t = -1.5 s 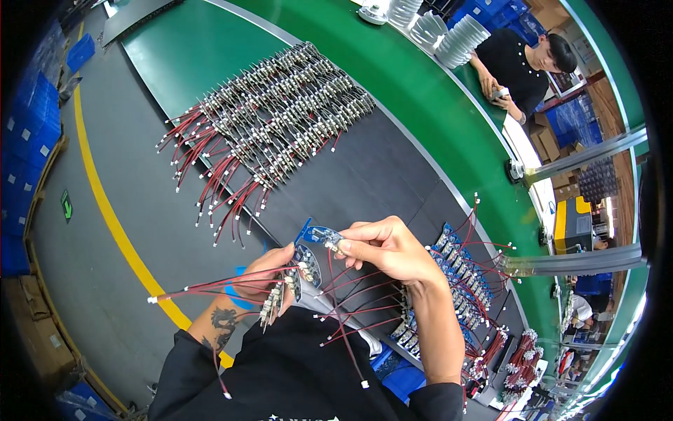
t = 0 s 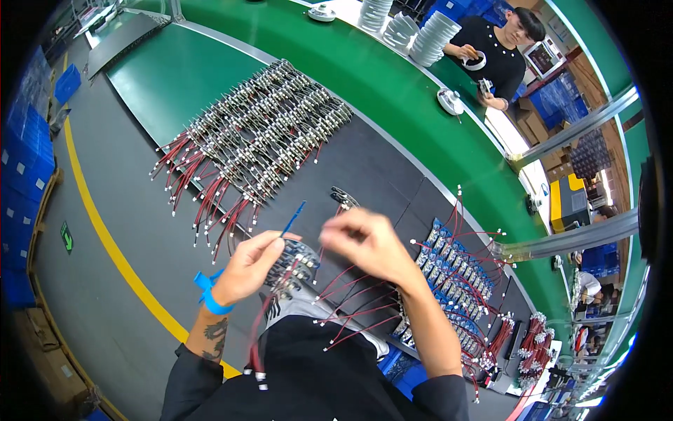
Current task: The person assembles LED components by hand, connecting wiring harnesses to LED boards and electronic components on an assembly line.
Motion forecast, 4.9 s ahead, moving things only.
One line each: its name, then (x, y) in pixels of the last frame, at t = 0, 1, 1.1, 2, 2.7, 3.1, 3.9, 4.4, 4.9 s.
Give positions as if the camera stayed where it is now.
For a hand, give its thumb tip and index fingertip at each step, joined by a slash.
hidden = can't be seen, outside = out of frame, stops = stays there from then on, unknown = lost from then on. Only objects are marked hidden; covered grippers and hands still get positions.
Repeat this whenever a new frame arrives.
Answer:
blue circuit board strip with breakaway rail: (286, 234) (288, 227) (295, 226) (289, 223) (252, 206) (299, 225) (290, 268) (280, 275) (250, 255)
left hand: (283, 244)/(296, 242) (280, 257)/(295, 260) (286, 258)/(298, 262) (282, 253)/(296, 262) (233, 256)/(262, 282) (298, 273)/(306, 293) (294, 327)/(272, 350) (297, 334)/(278, 353) (279, 316)/(272, 342)
right hand: (328, 242)/(329, 228) (328, 248)/(329, 238) (320, 277)/(317, 266) (327, 266)/(325, 251) (349, 232)/(351, 225) (327, 289)/(324, 281) (324, 330)/(314, 324) (327, 332)/(318, 327) (337, 309)/(333, 303)

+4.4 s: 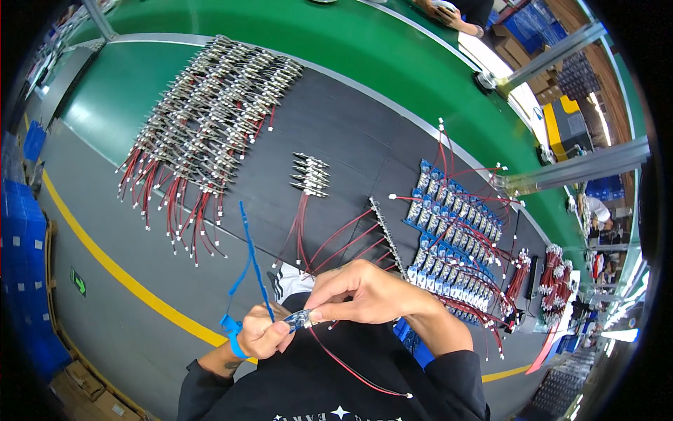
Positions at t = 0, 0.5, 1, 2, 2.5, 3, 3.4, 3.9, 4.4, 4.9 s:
blue circuit board strip with breakaway rail: (257, 263) (220, 251) (286, 203) (344, 242) (330, 246) (315, 237) (416, 175) (453, 242) (442, 251) (432, 271)
stack of small wired LED boards: (309, 175) (309, 175) (305, 176) (308, 179) (308, 177) (308, 163) (309, 136) (313, 130) (313, 129) (311, 94)
left hand: (286, 324)/(276, 344) (263, 309)/(267, 335) (303, 262)/(283, 278) (303, 206)/(289, 205) (298, 201)/(285, 200) (295, 188)/(284, 187) (297, 156)/(286, 156) (304, 151)/(295, 154) (303, 149)/(298, 149) (300, 110)/(293, 114)
right hand: (316, 316)/(306, 312) (321, 288)/(315, 283) (319, 203)/(323, 190) (331, 233)/(310, 231) (317, 240)/(299, 236) (299, 234)/(280, 226) (393, 166)/(363, 151) (437, 236)/(405, 225) (425, 242)/(396, 233) (411, 269)/(380, 261)

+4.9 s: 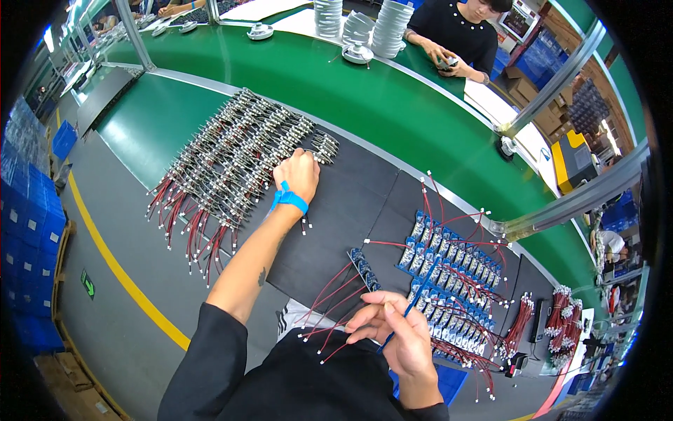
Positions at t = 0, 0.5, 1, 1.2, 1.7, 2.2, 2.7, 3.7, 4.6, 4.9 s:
blue circuit board strip with breakaway rail: (410, 307) (410, 314) (420, 307) (425, 304) (364, 316) (351, 336) (374, 327) (367, 334) (368, 333) (373, 335)
row of six LED boards with red wires: (365, 270) (370, 280) (377, 283) (370, 274) (337, 273) (342, 294) (344, 299) (351, 306) (349, 314) (347, 316)
thin blue breakaway rail: hidden hidden hidden (394, 265) (355, 272) (361, 303) (359, 313) (362, 324) (355, 333) (352, 337)
left hand: (312, 163)/(306, 166) (310, 151)/(304, 157) (341, 211)/(338, 193) (303, 239)/(322, 241) (320, 269)/(336, 266) (333, 278)/(347, 286) (335, 280)/(347, 291) (338, 287)/(345, 302) (342, 291)/(343, 314) (341, 288)/(351, 309)
right hand: (391, 304)/(363, 296) (389, 316)/(393, 303) (388, 303)/(391, 295) (387, 298)/(381, 298) (340, 321)/(346, 326) (324, 346)/(335, 355) (330, 338)/(342, 347) (328, 348)/(332, 354) (337, 343)/(339, 351) (339, 345)/(340, 354)

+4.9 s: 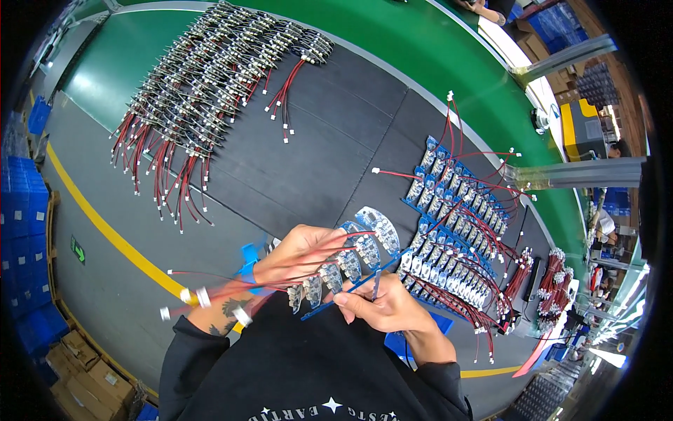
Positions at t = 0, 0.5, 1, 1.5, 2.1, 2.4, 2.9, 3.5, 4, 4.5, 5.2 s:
blue circuit board strip with breakaway rail: (376, 286) (382, 286) (394, 281) (397, 280) (411, 298) (418, 307) (429, 321) hidden hidden (393, 299) (391, 206)
row of six LED boards with red wires: (347, 262) (353, 263) (343, 260) (350, 253) (352, 159) (349, 169) (342, 186) (330, 185) (330, 185) (330, 185) (330, 193)
thin blue breakaway rail: (352, 288) (357, 288) (352, 288) (356, 288) (384, 307) (385, 316) (386, 322) (366, 310) (344, 306) (328, 316) (368, 252)
left hand: (339, 227)/(351, 252) (348, 242)/(348, 261) (340, 245)/(350, 250) (340, 234)/(346, 263) (364, 134)/(342, 152) (355, 148)/(341, 156) (340, 183)/(334, 179) (317, 209)/(330, 195) (353, 231)/(336, 256) (355, 235)/(342, 267) (321, 202)/(312, 207)
right hand: (337, 298)/(338, 308) (336, 301)/(336, 308) (345, 291)/(346, 301) (353, 287)/(344, 295) (387, 306)/(383, 313) (385, 317)/(381, 320) (383, 324)/(376, 321) (360, 312)/(355, 315) (347, 301)/(355, 306) (345, 303)/(343, 311) (385, 215)/(401, 234)

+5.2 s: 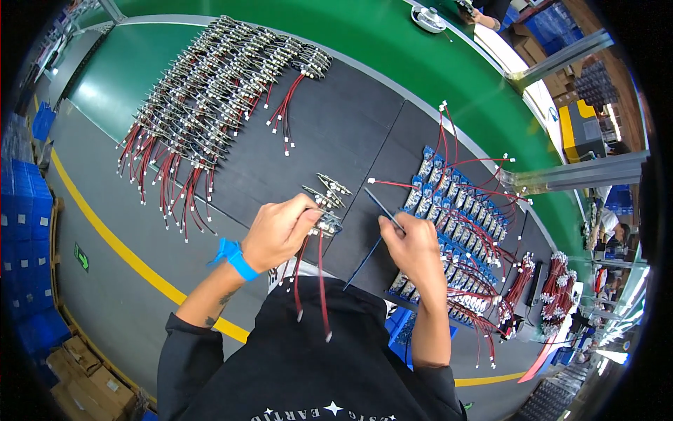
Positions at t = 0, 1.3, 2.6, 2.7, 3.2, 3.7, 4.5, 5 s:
blue circuit board strip with breakaway rail: (387, 214) (352, 189) (337, 220) (339, 205) (335, 214) (341, 208) (310, 221) (337, 193)
row of six LED boards with red wires: (327, 203) (321, 207) (305, 210) (306, 211) (312, 212) (315, 211) (307, 208) (307, 210)
thin blue breakaway rail: (366, 260) (355, 273) (350, 282) (351, 278) (352, 278) (354, 277) (375, 218) (353, 278)
left hand: (318, 212)/(309, 217) (313, 240)/(295, 224) (307, 240)/(276, 191) (311, 239)/(276, 187) (319, 229)/(304, 188) (325, 228)/(307, 187) (308, 242)/(289, 194) (289, 237)/(287, 224)
right hand: (381, 223)/(398, 241) (344, 203)/(349, 195) (325, 219)/(329, 215) (332, 211)/(338, 208) (330, 218)/(333, 213) (338, 210)/(338, 204) (316, 226)/(320, 222) (333, 207)/(335, 196)

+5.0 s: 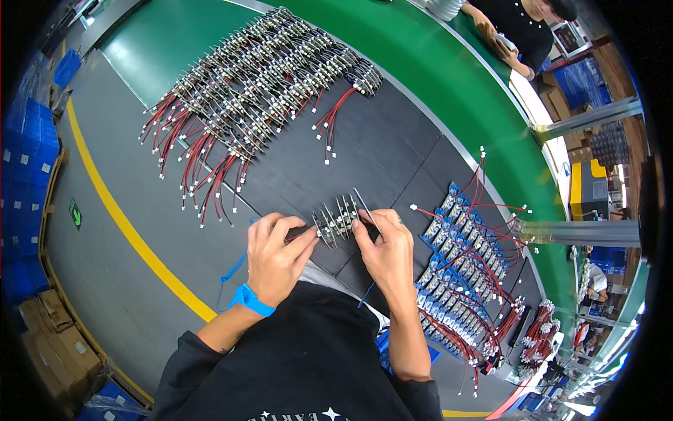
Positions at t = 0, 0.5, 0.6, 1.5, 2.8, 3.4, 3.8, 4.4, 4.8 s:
blue circuit board strip with breakaway rail: (366, 210) (354, 237) (350, 243) (374, 103) (393, 246) (403, 249) (403, 249) hidden hidden
row of six LED boards with red wires: (336, 221) (324, 234) (318, 239) (345, 108) (348, 101) stops
thin blue breakaway rail: (367, 294) (365, 297) (364, 298) (378, 278) (414, 247) (453, 273) (453, 273) hidden hidden
double-row blue LED board panel: (434, 295) (434, 295) (434, 295) (434, 295) (434, 295) (426, 298) (424, 300) (416, 317) (408, 321)
left hand: (311, 243)/(314, 231) (304, 255)/(305, 245) (300, 261)/(300, 253) (328, 127)/(322, 126) (355, 313)/(390, 266) (352, 316)/(376, 283) (368, 297)/(391, 281) (428, 276)/(412, 268) (394, 279)/(392, 284)
right hand: (361, 224)/(364, 213) (353, 238)/(351, 226) (347, 245)/(343, 232) (364, 103)/(364, 98) (382, 287)/(392, 270) (399, 322)/(378, 322) (393, 327)/(380, 328) (386, 338)/(372, 340) (424, 312)/(407, 301)

